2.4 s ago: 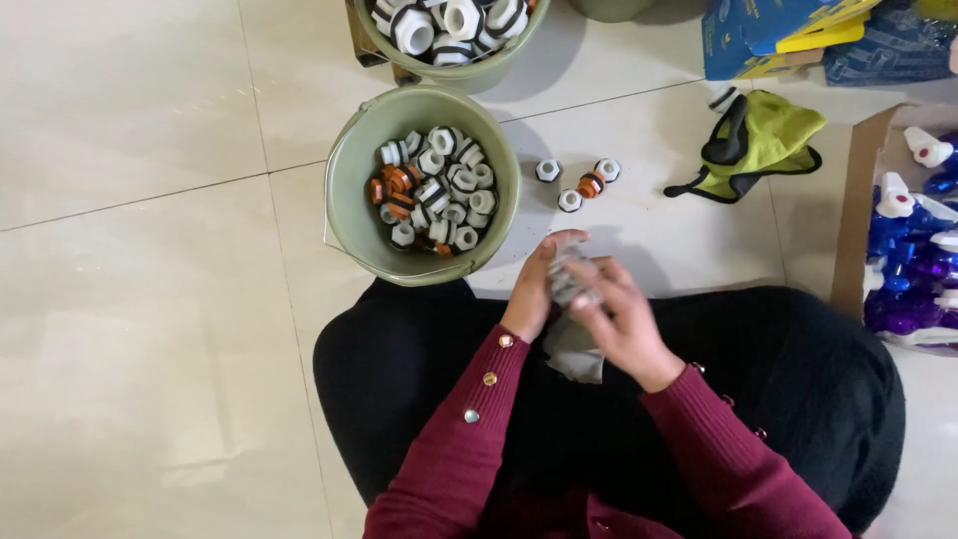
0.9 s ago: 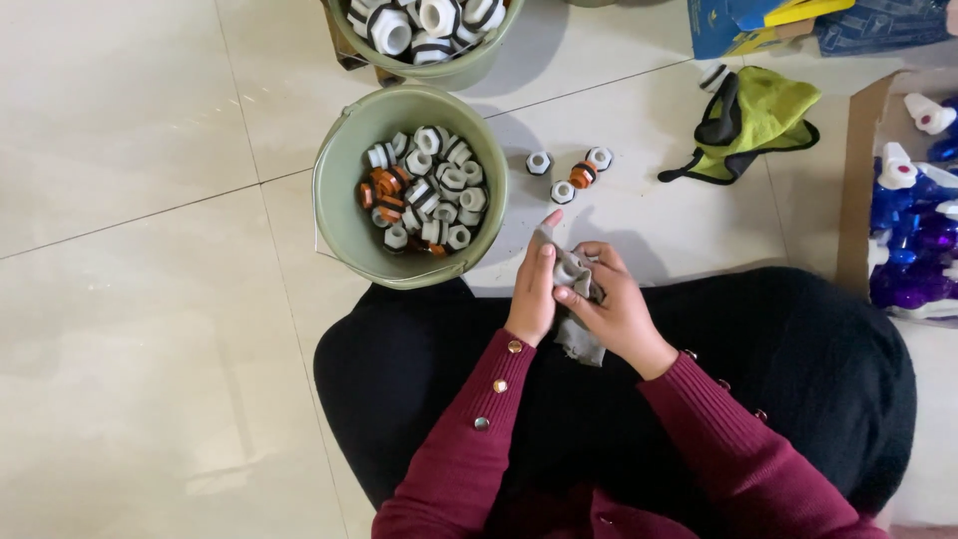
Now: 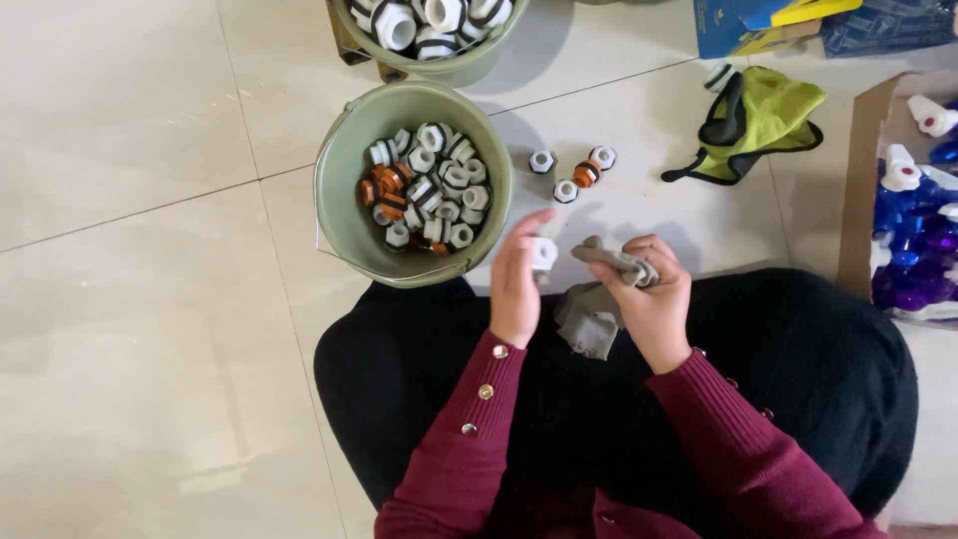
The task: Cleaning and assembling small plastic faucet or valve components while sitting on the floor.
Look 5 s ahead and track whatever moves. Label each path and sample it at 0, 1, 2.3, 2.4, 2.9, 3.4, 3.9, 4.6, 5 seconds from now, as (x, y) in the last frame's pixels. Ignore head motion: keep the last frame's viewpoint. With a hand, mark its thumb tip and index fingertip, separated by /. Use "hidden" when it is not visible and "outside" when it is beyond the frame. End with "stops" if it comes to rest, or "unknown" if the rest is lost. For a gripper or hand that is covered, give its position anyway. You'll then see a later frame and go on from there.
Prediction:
grey cloth: (596, 304) (611, 294) (625, 312) (613, 320) (584, 284) (613, 315) (579, 298) (621, 327) (603, 317)
white fitting with black gasket: (566, 190) (569, 200) (595, 270) (590, 264) (568, 263) (573, 261) (582, 268) (596, 278) hidden
left hand: (523, 233)/(553, 206) (571, 217)/(567, 204) (600, 279)/(591, 279) (583, 271)/(585, 272) (575, 268)/(565, 263) (594, 282)/(588, 277) (567, 270)/(565, 259) (594, 292)/(596, 284) (581, 275)/(576, 261)
right hand: (591, 267)/(613, 274) (625, 239)/(614, 250) (657, 235)/(618, 230) (611, 249)/(593, 227) (572, 285)/(575, 233) (603, 248)/(601, 243) (565, 316)/(571, 263) (619, 237)/(611, 242) (595, 281)/(598, 230)

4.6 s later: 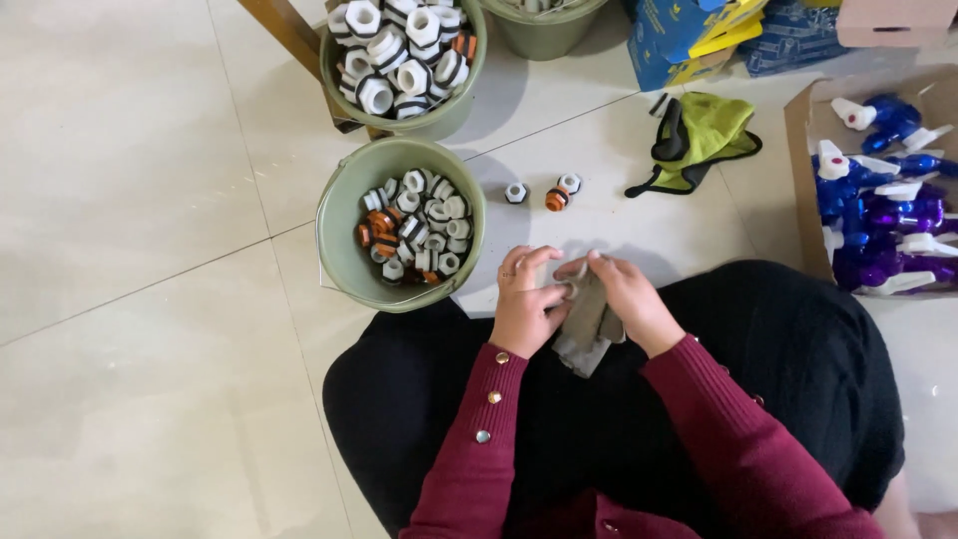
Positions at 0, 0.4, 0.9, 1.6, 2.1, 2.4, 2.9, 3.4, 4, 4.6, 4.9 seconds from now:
grey cloth: (587, 322) (565, 311) (561, 315) (576, 306) (600, 344) (607, 347) (658, 283) (704, 227) stops
green and black cloth: (699, 141) (699, 141) (699, 141) (699, 141) (699, 141) (699, 141) (699, 141) (700, 118) (526, 298) (551, 245) (534, 261)
white fitting with black gasket: (567, 286) hidden hidden (554, 268) hidden hidden hidden hidden hidden hidden hidden
left hand: (569, 300)/(568, 292) (554, 285)/(546, 272) (556, 281)/(552, 282) (566, 275)/(552, 277) (488, 254)/(479, 242) (549, 371)/(549, 373) (549, 369)/(552, 378) (523, 362)/(525, 368) (577, 363)/(580, 368) (567, 332)/(551, 313) (551, 319)/(529, 315)
right hand: (577, 244)/(577, 252) (561, 285)/(558, 240) (550, 282)/(553, 235) (558, 264)/(574, 274) (575, 308)/(583, 309) (564, 321)/(584, 343) (653, 225)/(686, 211) (652, 165)/(665, 133) (525, 334)/(532, 331) (550, 248)/(540, 223) (545, 301)/(521, 278)

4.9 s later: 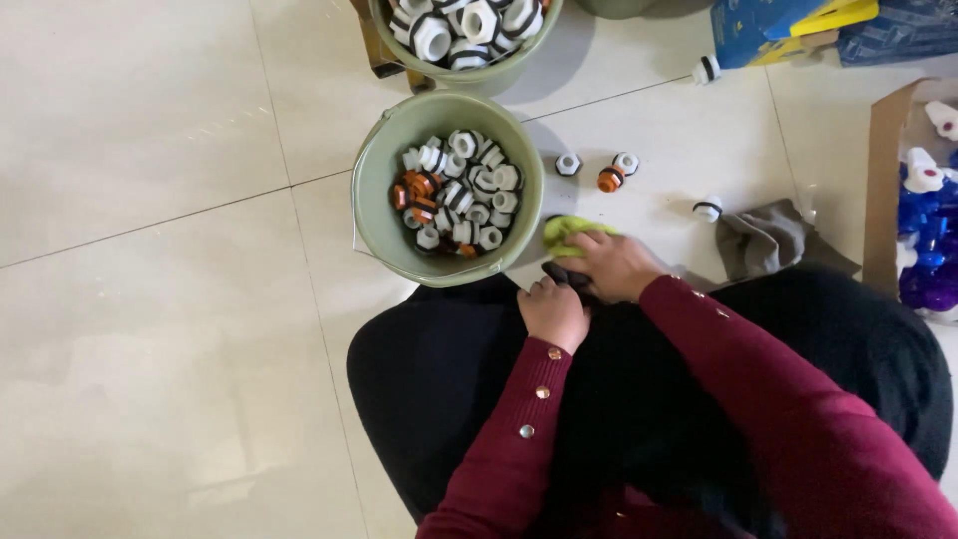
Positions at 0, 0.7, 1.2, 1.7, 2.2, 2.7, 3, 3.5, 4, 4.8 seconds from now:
green and black cloth: (573, 244) (523, 237) (576, 163) (613, 213) (602, 77) (545, 141) (568, 89) (652, 80) (632, 161) (602, 39)
white fitting with black gasket: (567, 165) (585, 154) (597, 237) (594, 230) (586, 229) (591, 238) (595, 231) (597, 233) (608, 238) (608, 228)
white fitting with black gasket: (626, 163) (635, 160) (585, 183) (571, 186) (564, 191) (562, 202) (566, 196) (576, 198) (594, 197) (594, 192)
orange fitting with black gasket: (609, 180) (585, 200) (563, 218) (571, 221) (569, 221) (574, 233) (581, 225) (583, 225) (598, 227) (595, 227)
left hand: (586, 309)/(563, 301) (637, 180)/(632, 148) (592, 193)/(589, 168) (558, 186)/(581, 205) (560, 193)/(569, 215) (557, 205)/(573, 221) (566, 198)/(580, 217) (571, 199)/(582, 217) (588, 196)/(597, 219) (590, 191)/(597, 213)
right hand: (582, 289)/(560, 262) (550, 277)/(561, 279) (566, 186)/(559, 168) (628, 256)/(608, 244) (628, 88)/(600, 53) (534, 202)/(520, 164) (592, 84)/(570, 52) (688, 89)/(661, 59) (664, 178)/(643, 169) (633, 48)/(613, 20)

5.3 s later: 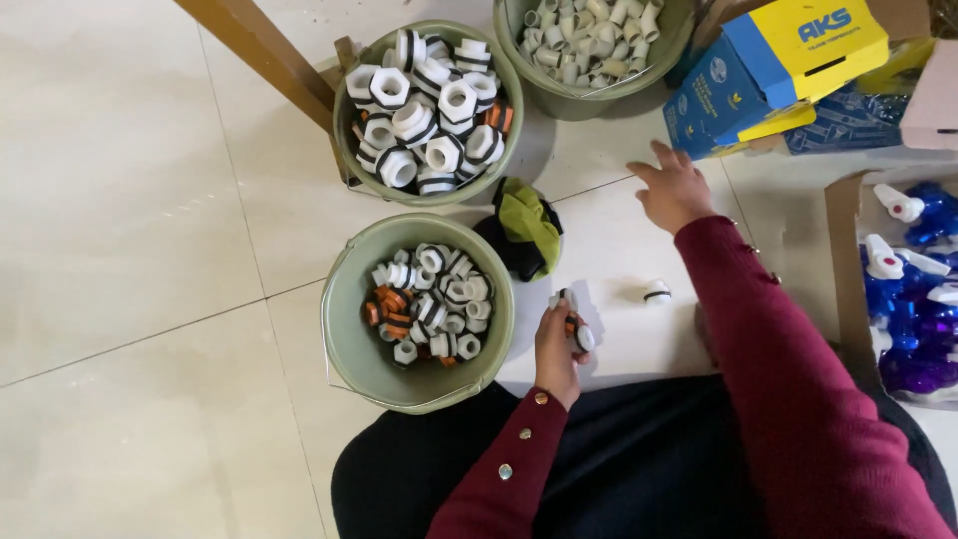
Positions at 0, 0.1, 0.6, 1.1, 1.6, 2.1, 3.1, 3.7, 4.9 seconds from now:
grey cloth: (744, 323) (744, 323) (744, 323) (674, 354) (632, 486) (652, 508) (651, 515) (610, 416) (626, 384)
white fitting with black gasket: (582, 338) (584, 339) (589, 326) (592, 305) stops
white fitting with black gasket: (563, 301) (567, 302) (565, 303) (571, 321) stops
orange fitting with black gasket: (570, 325) (573, 326) (560, 329) (548, 331) (572, 373) (599, 422) hidden hidden (578, 352)
white fitting with black gasket: (643, 234) (640, 248) (623, 316) (608, 285) stops
white fitting with black gasket: (656, 292) (656, 292) (634, 335) (618, 316) stops
left hand: (561, 297)/(573, 319) (566, 299)/(575, 317) (575, 310)/(566, 310) (528, 311)/(555, 304) (572, 384)/(591, 374) (590, 422)/(591, 400) (564, 398)/(577, 376) (595, 363)/(594, 354) (597, 359)/(568, 352)
right hand: (638, 193)/(630, 171) (664, 202)/(654, 202) (629, 331)/(613, 297) (668, 323)/(667, 304) (573, 418)/(605, 408) (647, 417)/(629, 421) (624, 468)/(620, 434) (601, 351)/(614, 343) (631, 325)/(626, 312)

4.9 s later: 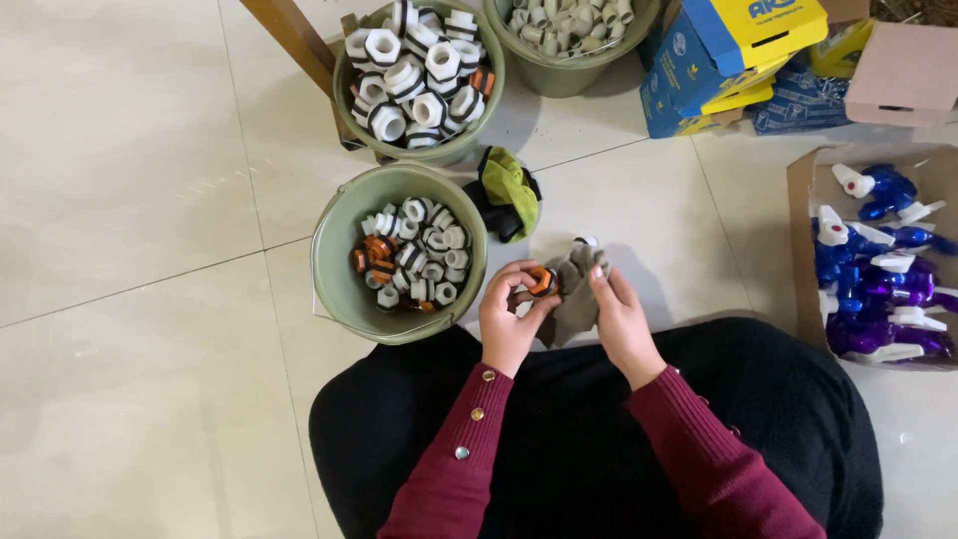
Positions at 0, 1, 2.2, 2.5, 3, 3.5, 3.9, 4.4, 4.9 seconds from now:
grey cloth: (573, 296) (566, 311) (563, 313) (566, 291) (597, 324) (580, 284) (603, 318) (603, 323) (555, 356)
white fitting with black gasket: (547, 279) (547, 279) (547, 279) (547, 279) (547, 279) (547, 279) (544, 283) (535, 298) (550, 320)
orange fitting with black gasket: (539, 280) (554, 289) (535, 277) (542, 282) (583, 314) (420, 226) stops
left hand: (559, 294)/(533, 287) (555, 297)/(546, 303) (529, 287)/(544, 280) (547, 296)/(551, 288) (591, 329)/(581, 322) (472, 280)/(457, 262) (535, 296)/(540, 289) (523, 298)/(520, 284) (534, 314)/(560, 311)
right hand: (589, 261)/(590, 258) (564, 287)/(560, 282) (562, 319)/(551, 310) (562, 294)/(555, 261) (581, 258)/(575, 279) (563, 303)/(579, 252) (546, 309)/(537, 294) (550, 321)/(542, 310) (545, 347)/(555, 325)

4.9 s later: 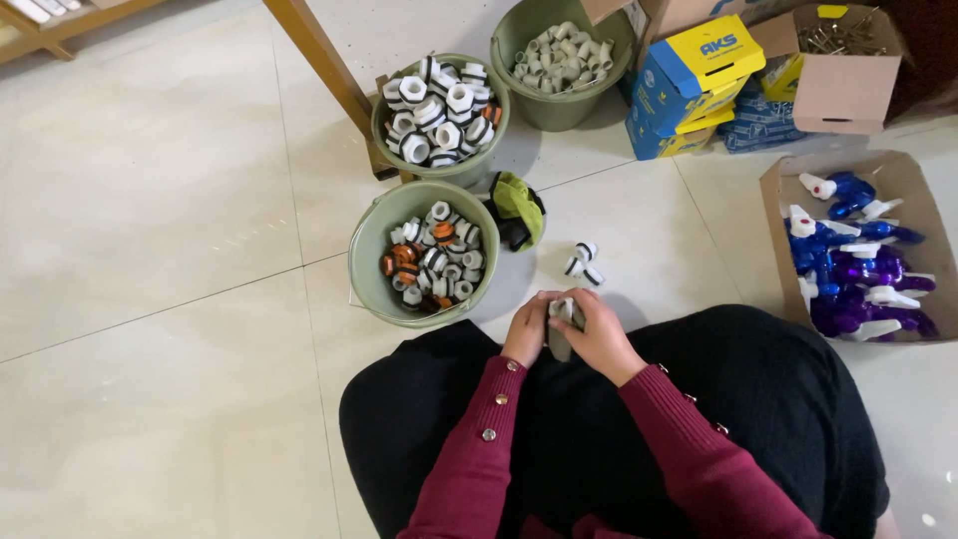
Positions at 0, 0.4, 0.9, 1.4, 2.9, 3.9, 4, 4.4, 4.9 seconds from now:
grey cloth: (561, 329) (579, 299) (575, 279) (570, 274) (583, 269) (583, 280) (576, 279) (575, 284) (569, 278)
white fitting with black gasket: (557, 308) (539, 286) (557, 258) (553, 263) (563, 259) (557, 265) stops
left hand: (541, 294)/(564, 294) (508, 281)/(546, 279) (555, 266)/(551, 265) (566, 275)/(550, 250) (571, 274)/(558, 247) (570, 280)/(558, 251) (567, 281)/(558, 252) (571, 278)/(557, 247) (552, 284)/(555, 255)
right hand: (552, 321)/(560, 302) (589, 297)/(594, 257) (561, 253)/(556, 261) (559, 244)/(553, 261) (566, 243)/(566, 257) (567, 259)/(563, 254) (555, 254)/(554, 255) (562, 258)/(555, 261) (550, 271)/(557, 249)

